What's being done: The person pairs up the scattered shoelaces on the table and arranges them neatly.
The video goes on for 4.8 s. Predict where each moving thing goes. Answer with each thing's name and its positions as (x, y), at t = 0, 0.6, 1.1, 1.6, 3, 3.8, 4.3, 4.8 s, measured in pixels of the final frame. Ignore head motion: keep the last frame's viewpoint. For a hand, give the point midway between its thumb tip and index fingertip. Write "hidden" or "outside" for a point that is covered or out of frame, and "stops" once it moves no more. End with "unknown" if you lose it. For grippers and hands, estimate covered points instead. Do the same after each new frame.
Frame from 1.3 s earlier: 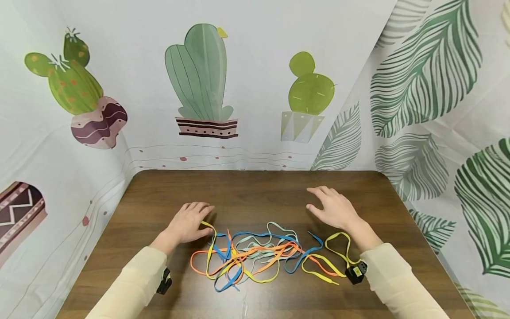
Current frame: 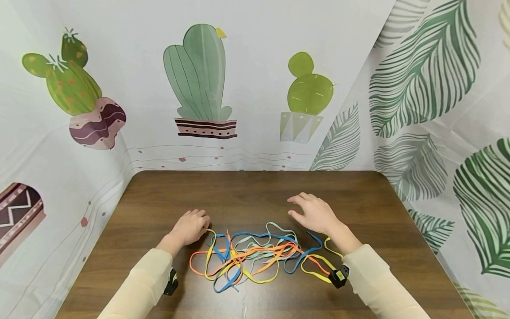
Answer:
yellow shoelace: (237, 260) (236, 260) (235, 259) (235, 258) (221, 259) (217, 252) (225, 242) (231, 226)
left hand: (206, 231) (203, 222) (199, 213) (195, 206) (181, 191) (179, 191) (171, 192) (165, 197)
right hand: (291, 208) (281, 211) (275, 218) (263, 231) (221, 253) (218, 257) (226, 250) (238, 229)

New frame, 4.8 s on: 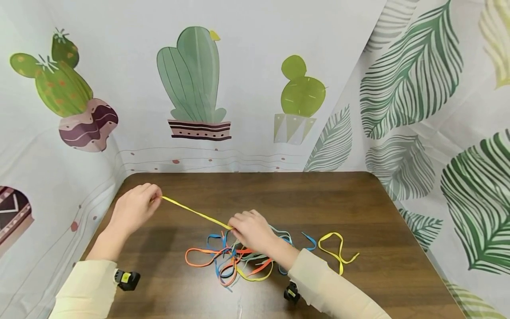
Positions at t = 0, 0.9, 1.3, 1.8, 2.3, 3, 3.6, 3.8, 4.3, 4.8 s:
yellow shoelace: (226, 227) (237, 209) (239, 204) (241, 201) (239, 202) (236, 199) stops
left hand: (159, 199) (156, 204) (156, 203) (156, 201) (151, 202) (146, 201) (141, 201) (141, 200) (141, 200) (146, 197)
right hand: (233, 231) (251, 210) (260, 203) (270, 202) (280, 202) (292, 199) (300, 196) (303, 196) (315, 194) (325, 193)

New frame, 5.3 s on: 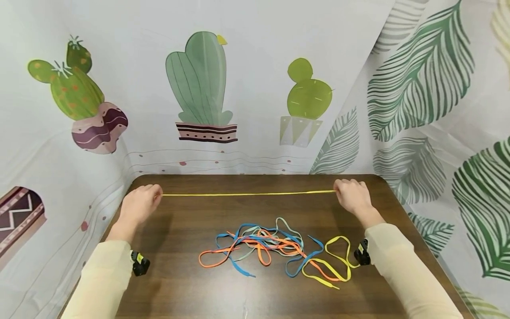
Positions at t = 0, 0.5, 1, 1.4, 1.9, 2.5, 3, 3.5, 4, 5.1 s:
yellow shoelace: (248, 194) (253, 191) (254, 188) (257, 188) (257, 193) stops
left hand: (159, 196) (164, 192) (168, 188) (173, 184) (177, 185) (185, 184) (187, 191) (183, 193) (181, 192) (187, 190)

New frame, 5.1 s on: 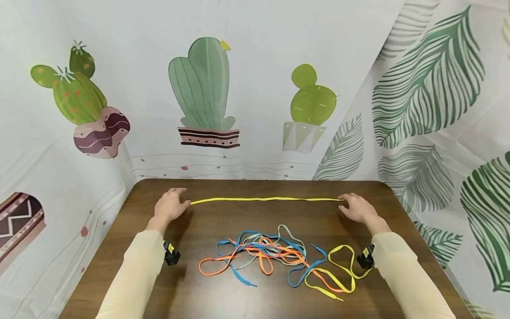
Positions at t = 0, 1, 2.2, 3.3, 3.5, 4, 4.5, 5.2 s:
left hand: (188, 195) (205, 206) (224, 227) (241, 234) (244, 236) (253, 239) (271, 250) (305, 273)
right hand: (342, 203) (342, 227) (360, 265) (360, 284) (359, 281) (378, 265) (391, 259) (397, 254)

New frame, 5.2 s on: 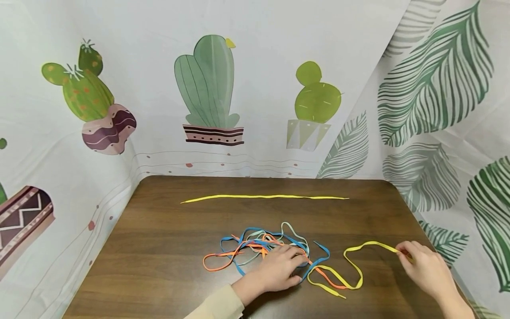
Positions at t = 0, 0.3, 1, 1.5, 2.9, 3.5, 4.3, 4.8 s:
yellow shoelace: (360, 276) (360, 277) (361, 278) (360, 279) (322, 262) (298, 256) (278, 224) (275, 219)
left hand: (307, 270) (316, 280) (316, 284) (312, 281) (267, 244) (239, 233) (210, 220) (198, 216)
right hand: (401, 252) (401, 252) (401, 256) (405, 255) (401, 250) (387, 242) (372, 229) (368, 224)

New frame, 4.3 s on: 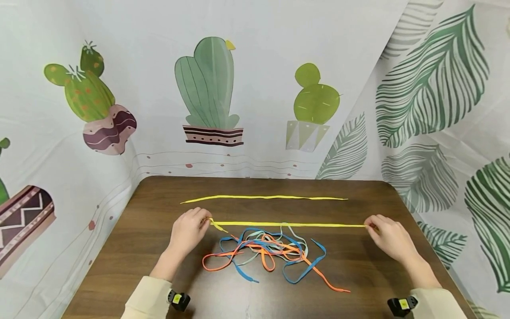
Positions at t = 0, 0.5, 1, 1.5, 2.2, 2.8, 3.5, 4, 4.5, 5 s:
yellow shoelace: (277, 224) (274, 219) (275, 225) (271, 218) (266, 213) (265, 205) stops
left hand: (210, 220) (198, 216) (194, 219) (186, 218) (178, 212) (177, 204) (183, 205) (187, 205) (186, 203) (187, 200)
right hand: (370, 229) (367, 225) (366, 222) (364, 219) (358, 213) (356, 206) (354, 204) stops

